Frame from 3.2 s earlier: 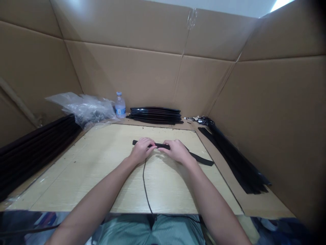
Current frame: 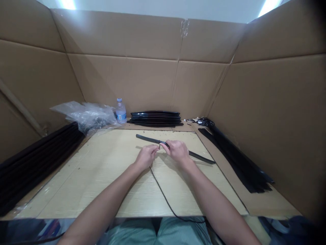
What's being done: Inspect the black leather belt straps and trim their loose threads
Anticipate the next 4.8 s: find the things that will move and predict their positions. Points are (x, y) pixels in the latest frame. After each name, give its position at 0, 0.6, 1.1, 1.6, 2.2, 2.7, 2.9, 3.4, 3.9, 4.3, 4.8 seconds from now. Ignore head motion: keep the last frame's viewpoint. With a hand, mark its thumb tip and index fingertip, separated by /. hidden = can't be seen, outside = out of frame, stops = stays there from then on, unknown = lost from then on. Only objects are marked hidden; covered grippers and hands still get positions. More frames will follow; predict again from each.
black leather strap: (174, 146) (175, 149) (173, 151) (170, 151) (168, 151) (170, 151) (171, 150) (167, 148) (165, 147) (169, 144) (174, 145)
thin dark cord: (160, 190) (155, 190) (155, 188) (155, 188) (153, 186) (149, 185) (141, 184) (152, 188) (166, 185) (166, 185) (164, 189)
left hand: (157, 150)/(159, 155) (151, 152)/(154, 151) (153, 151)/(154, 150) (150, 149)/(153, 148) (151, 146)/(153, 148) (145, 143)/(144, 144) (137, 141)/(136, 142) (158, 151)/(160, 146) (157, 147)/(156, 146) (159, 146)/(159, 146) (157, 147)/(160, 149)
right hand: (162, 145)/(168, 148) (159, 148)/(165, 150) (157, 150)/(163, 151) (157, 152)/(162, 152) (156, 153)/(153, 147) (157, 152)/(155, 147) (160, 150)/(158, 145) (161, 149)/(158, 143) (161, 149)/(160, 145) (164, 144)/(164, 142) (163, 145)/(165, 144)

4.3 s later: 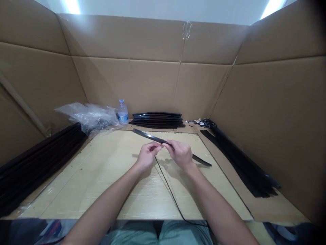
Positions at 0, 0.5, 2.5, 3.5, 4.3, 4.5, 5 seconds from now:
black leather strap: (171, 146) (176, 147) (171, 149) (165, 151) (162, 147) (161, 144) (177, 154)
thin dark cord: (169, 187) (166, 192) (140, 187) (171, 186) (169, 185) (169, 184) (169, 201)
left hand: (162, 147)/(162, 148) (159, 149)/(162, 151) (137, 141)/(136, 142) (157, 149)/(158, 145) (161, 149)/(159, 145) (162, 148)/(160, 143) (177, 157)/(173, 154)
right hand: (166, 146)/(166, 143) (165, 146)/(167, 145) (163, 151)/(161, 147) (163, 153)/(160, 148) (165, 151)/(165, 147) (167, 150)/(167, 146) (181, 159)/(179, 158)

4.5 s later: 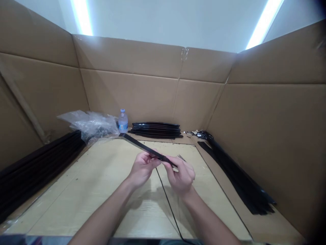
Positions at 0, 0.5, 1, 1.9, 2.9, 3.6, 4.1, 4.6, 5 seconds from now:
black leather strap: (160, 157) (175, 168) (178, 212) (184, 237) outside (184, 244) (184, 239) (178, 199) (168, 189)
thin dark cord: (167, 197) (166, 214) (159, 204) (167, 230) (168, 240) (164, 241) (163, 231) (164, 230) (160, 215)
left hand: (161, 160)/(159, 155) (175, 172)/(171, 168) (176, 213)/(169, 208) (179, 242)/(173, 228) outside/(174, 244) outside/(172, 244) (180, 237)/(175, 228) (173, 190)/(165, 183) (160, 170)/(157, 169)
right hand: (166, 162)/(166, 158) (179, 173)/(177, 172) (183, 219)/(180, 220) outside/(185, 222) outside/(189, 236) (185, 244)/outside (191, 236)/outside (174, 191)/(168, 184) (166, 194)/(162, 188)

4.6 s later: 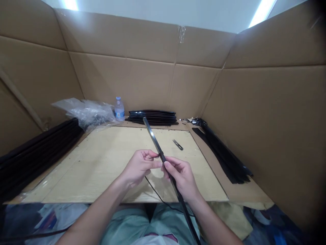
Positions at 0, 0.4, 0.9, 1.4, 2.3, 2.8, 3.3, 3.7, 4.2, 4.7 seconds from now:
black leather strap: (168, 169) (160, 163) (152, 147) (152, 148) (150, 142) (151, 143) (149, 148) (149, 147) (151, 144) (152, 143)
thin dark cord: (155, 191) (153, 182) (148, 170) (150, 176) (149, 176) (148, 175) (146, 176) (147, 175) stops
left hand: (163, 162)/(157, 159) (153, 148)/(150, 148) (141, 129)/(139, 133) (140, 133)/(135, 137) (138, 133)/(133, 137) (134, 130)/(134, 134) (138, 136)/(135, 137) stops
right hand: (164, 163)/(160, 159) (158, 167)/(155, 164) (155, 143)/(151, 156) (154, 149)/(155, 156) (157, 144)/(158, 148) (156, 147)/(154, 147) (153, 157)/(159, 157) (155, 147)/(156, 154) (154, 147)/(154, 153) (153, 151)/(159, 152)

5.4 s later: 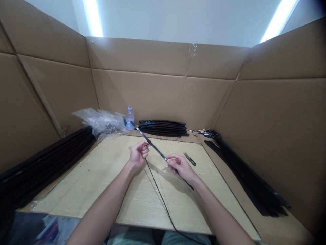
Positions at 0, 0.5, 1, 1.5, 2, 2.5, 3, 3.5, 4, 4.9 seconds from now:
black leather strap: (163, 157) (163, 163) (162, 159) (165, 159) (164, 153) (162, 158) (165, 162) (165, 159) (165, 160) (173, 125)
thin dark cord: (158, 191) (160, 192) (159, 193) (159, 193) (160, 193) (160, 193) (162, 193) (160, 193) (161, 193) (167, 152)
left hand: (146, 141)/(145, 146) (153, 149)/(150, 149) (152, 147)/(147, 148) (154, 149)/(151, 148) (154, 146)/(150, 149) (157, 152)/(156, 149) (158, 153)/(152, 152) (157, 150)/(153, 149) (157, 150)/(155, 149) (168, 117)/(165, 122)
right hand: (168, 160)/(167, 160) (167, 174)/(172, 172) (168, 162)/(169, 167) (166, 169)/(170, 166) (172, 159)/(175, 163) (167, 171)/(168, 169) (166, 174)/(175, 171) (166, 164)/(166, 160) (164, 169)/(170, 166) (174, 115)/(172, 123)

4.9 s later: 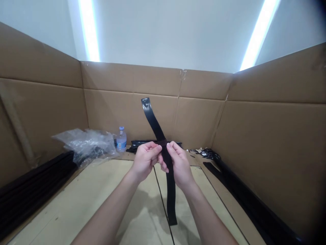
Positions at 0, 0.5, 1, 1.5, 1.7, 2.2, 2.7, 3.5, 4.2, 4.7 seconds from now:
black leather strap: (167, 157) (169, 142) (164, 141) (161, 151) (160, 153) (159, 151) (161, 150) (161, 153) (162, 148) (162, 146)
thin dark cord: (161, 196) (164, 163) (157, 167) (156, 175) stops
left hand: (162, 146)/(158, 152) (166, 132)/(161, 138) (158, 133)/(154, 140) (159, 141)/(155, 144) (156, 143)/(158, 146) (154, 142)/(153, 146) (155, 137)/(152, 145) (155, 142)/(157, 145) (156, 140)/(153, 146) (156, 139)/(156, 142)
right hand: (168, 145)/(167, 153) (171, 130)/(167, 139) (164, 135)/(163, 139) (157, 144)/(157, 145) (155, 146)/(160, 147) (158, 140)/(160, 147) (161, 139)/(162, 146) (154, 146)/(159, 146) (162, 138)/(162, 145) (159, 142)/(158, 141)

